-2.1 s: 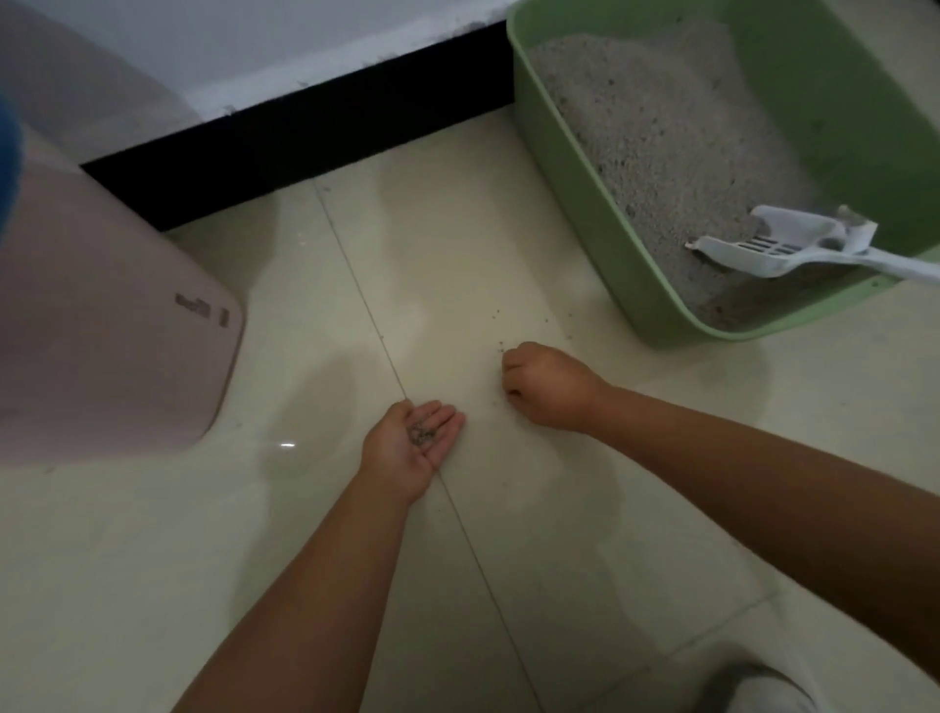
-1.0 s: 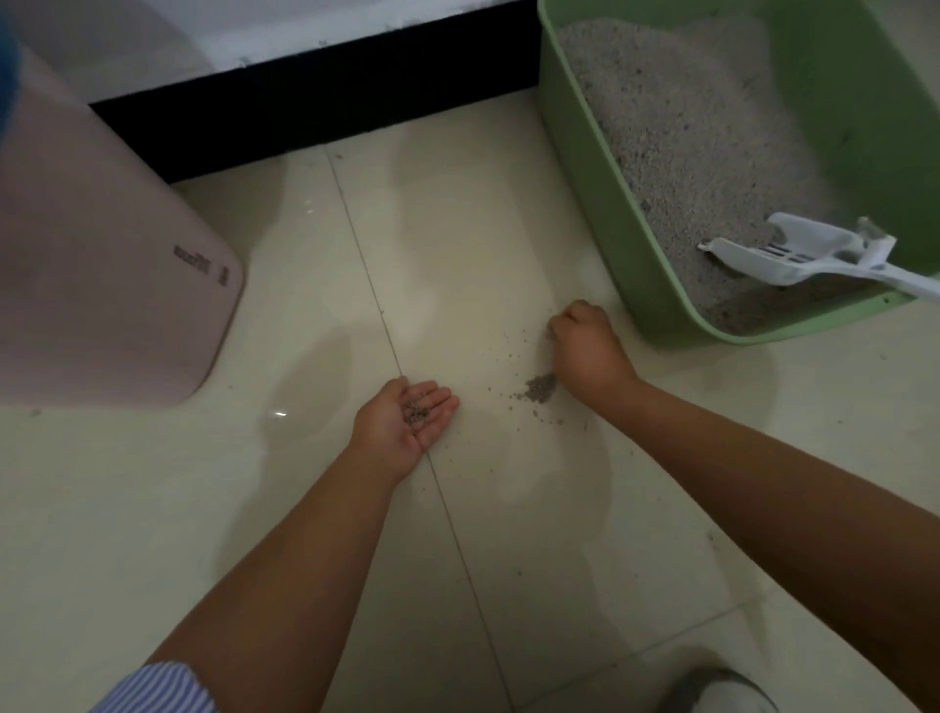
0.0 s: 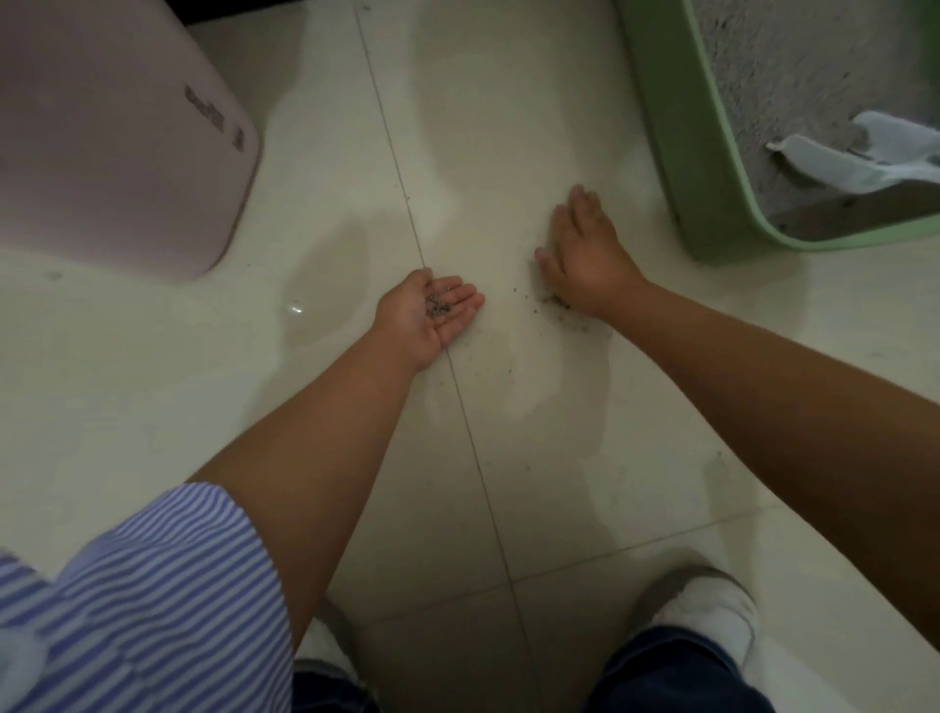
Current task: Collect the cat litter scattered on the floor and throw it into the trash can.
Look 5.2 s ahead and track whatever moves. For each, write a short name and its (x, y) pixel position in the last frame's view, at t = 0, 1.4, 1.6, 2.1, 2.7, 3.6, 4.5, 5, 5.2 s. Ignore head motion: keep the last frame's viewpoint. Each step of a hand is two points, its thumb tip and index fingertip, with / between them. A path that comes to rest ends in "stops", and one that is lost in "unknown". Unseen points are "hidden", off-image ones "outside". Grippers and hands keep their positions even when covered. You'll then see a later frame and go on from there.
handful of grey cat litter: (438, 307) (439, 307) (439, 306) (439, 312) (424, 307) (305, 376) (441, 315) (435, 294) (462, 296)
loose grey cat litter granules: (560, 304) (552, 295) (551, 294) (556, 299) (565, 307) (565, 307) hidden hidden (584, 305)
left hand: (434, 272)/(470, 281) (431, 272)/(472, 280) (431, 271)/(468, 279) (432, 275)/(469, 292) (429, 292)/(442, 298) (314, 337)/(305, 358) (440, 290)/(455, 299) (433, 271)/(450, 277) (457, 272)/(478, 281)
right hand: (541, 246)/(565, 198) (559, 287)/(557, 282) (557, 279)/(564, 283) (455, 287)/(455, 280) (535, 258)/(531, 240) (391, 344)/(386, 272) (469, 249)/(465, 190) (537, 322)/(579, 255) (566, 318)/(593, 273)

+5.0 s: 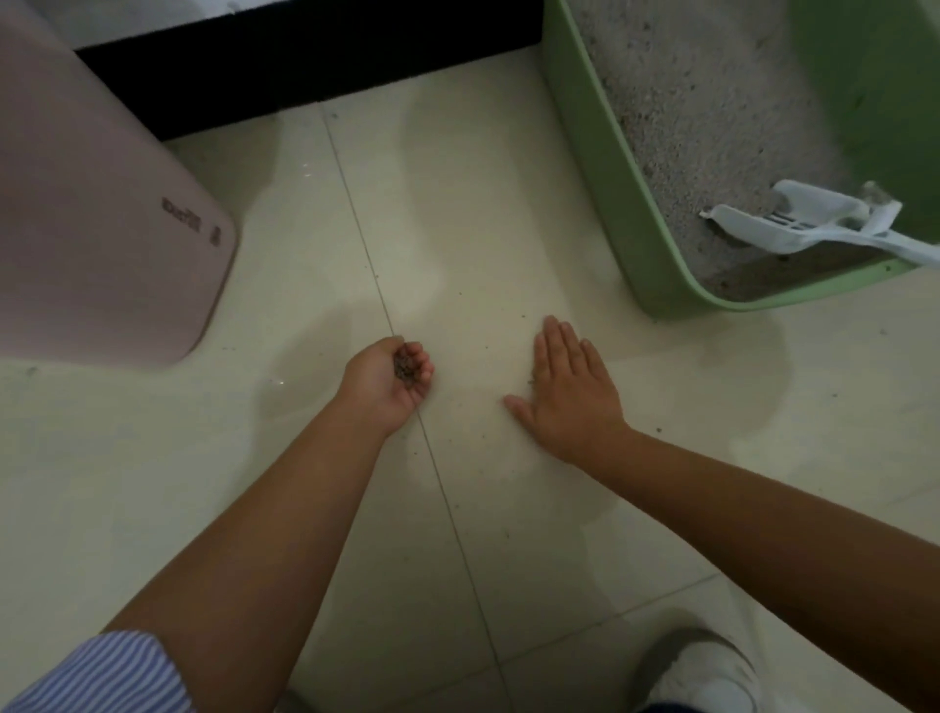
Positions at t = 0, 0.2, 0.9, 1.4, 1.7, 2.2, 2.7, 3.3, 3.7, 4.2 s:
handful of grey cat litter: (405, 366) (431, 367) (437, 372) (429, 380) stops
left hand: (403, 344)/(418, 350) (426, 343)/(445, 352) (433, 349)/(455, 360) (423, 355)/(460, 363) stops
right hand: (506, 387)/(541, 320) (533, 381)/(556, 336) (548, 379)/(542, 376) (538, 360)/(541, 356) (476, 365)/(473, 360) (543, 359)/(536, 334) (559, 372)/(569, 376) (554, 406)/(557, 382) (554, 381)/(550, 351) (567, 366)/(564, 368)

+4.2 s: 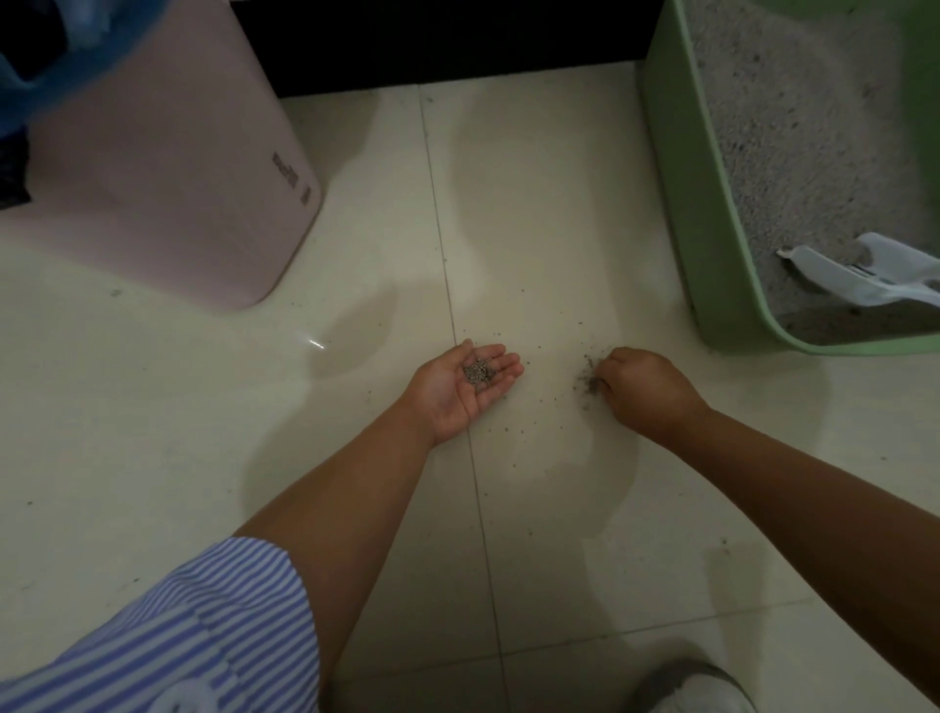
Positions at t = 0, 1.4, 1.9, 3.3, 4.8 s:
loose grey cat litter granules: (593, 382) (593, 385) (604, 388) (600, 404) (601, 390)
right hand: (614, 380)/(610, 381) (594, 405)/(603, 412) (585, 390)/(601, 386) (574, 340)/(568, 325) (606, 390)/(620, 372)

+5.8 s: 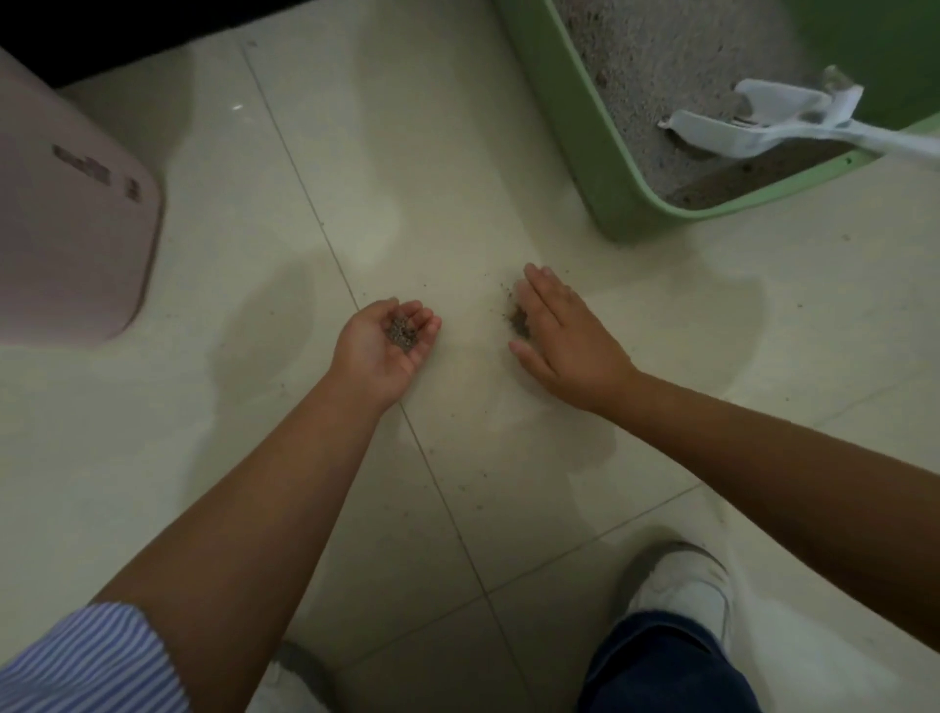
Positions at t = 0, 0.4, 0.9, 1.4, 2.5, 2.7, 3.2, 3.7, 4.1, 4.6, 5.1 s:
handful of grey cat litter: (402, 332) (407, 336) (409, 340) (408, 341) (409, 340) (405, 343) (376, 345) (408, 341) (415, 351) stops
left hand: (401, 300)/(420, 306) (406, 307)/(425, 310) (406, 311)/(430, 314) (406, 312)/(430, 316) (400, 315)/(430, 316) (400, 316)/(427, 316) (372, 316)/(395, 316) (405, 312)/(430, 316) (414, 322)/(438, 325) stops
right hand: (507, 340)/(522, 281) (495, 357)/(494, 298) (520, 338)/(521, 300) (521, 317)/(512, 319) (507, 274)/(507, 273) (457, 246)/(450, 200) (422, 281)/(428, 220) (519, 369)/(524, 323) (508, 322)/(517, 327) (532, 354)/(534, 306) (525, 318)/(517, 318)

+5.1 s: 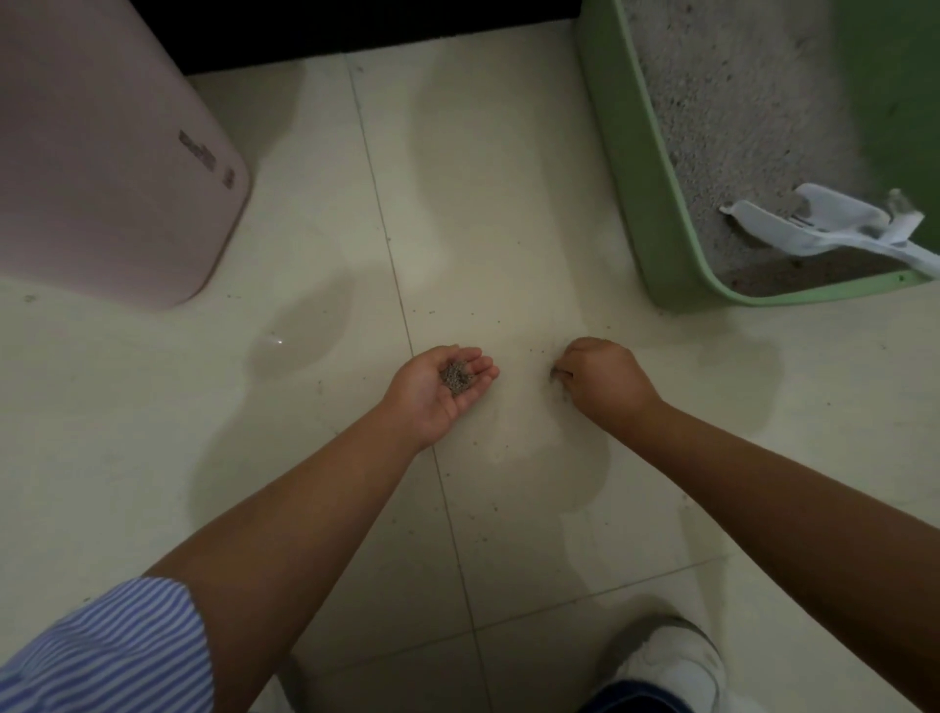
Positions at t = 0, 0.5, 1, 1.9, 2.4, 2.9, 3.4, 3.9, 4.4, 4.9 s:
left hand: (459, 351)/(481, 360) (438, 348)/(476, 359) (446, 358)/(471, 364) (448, 352)/(474, 362) (445, 354)/(472, 364) (443, 357)/(475, 369) (445, 357)/(472, 371) (444, 355)/(469, 370) (445, 356)/(475, 374) (435, 350)/(476, 370)
right hand: (561, 364)/(552, 361) (539, 359)/(529, 366) (555, 366)/(554, 346) (560, 378)/(565, 369) (564, 369)/(564, 370) (521, 363)/(512, 351) (560, 404)/(559, 395) (585, 399)/(605, 364) (581, 381)/(572, 381) (592, 383)/(572, 371)

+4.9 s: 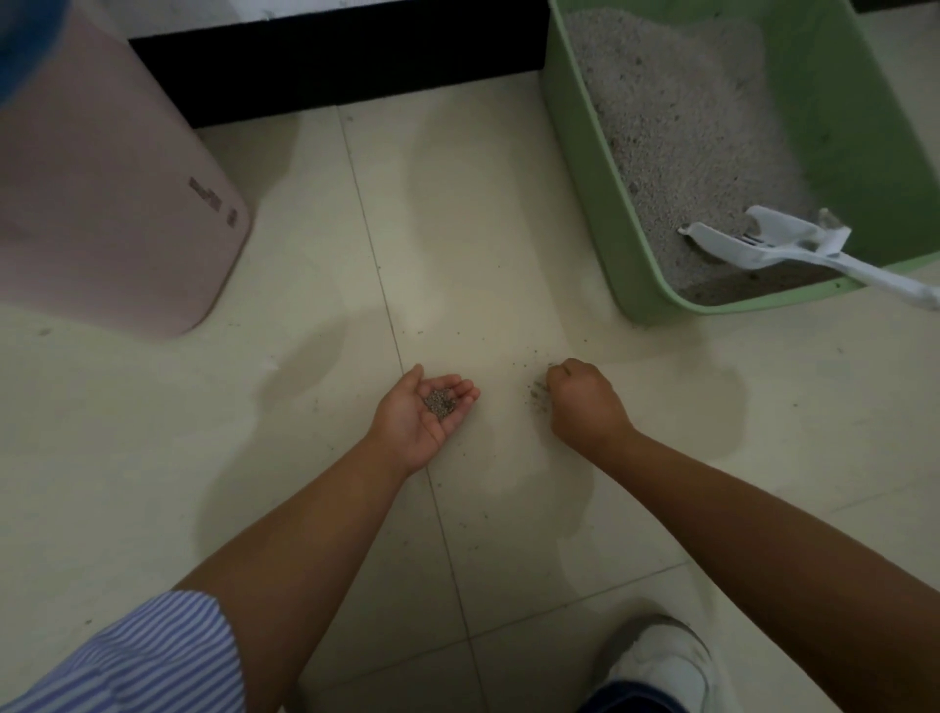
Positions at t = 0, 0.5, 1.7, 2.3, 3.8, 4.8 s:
handful of grey cat litter: (441, 403) (446, 398) (411, 395) (424, 399) (372, 386) (367, 392)
left hand: (424, 368)/(463, 384) (443, 372)/(471, 382) (414, 369)/(433, 375) (429, 373)/(446, 380) (373, 360)/(383, 366) (370, 368)/(384, 370)
right hand: (572, 393)/(554, 383) (505, 362)/(498, 364) (550, 390)/(554, 384) (561, 391)/(557, 383) (550, 428)/(549, 420) (469, 397)/(479, 369)

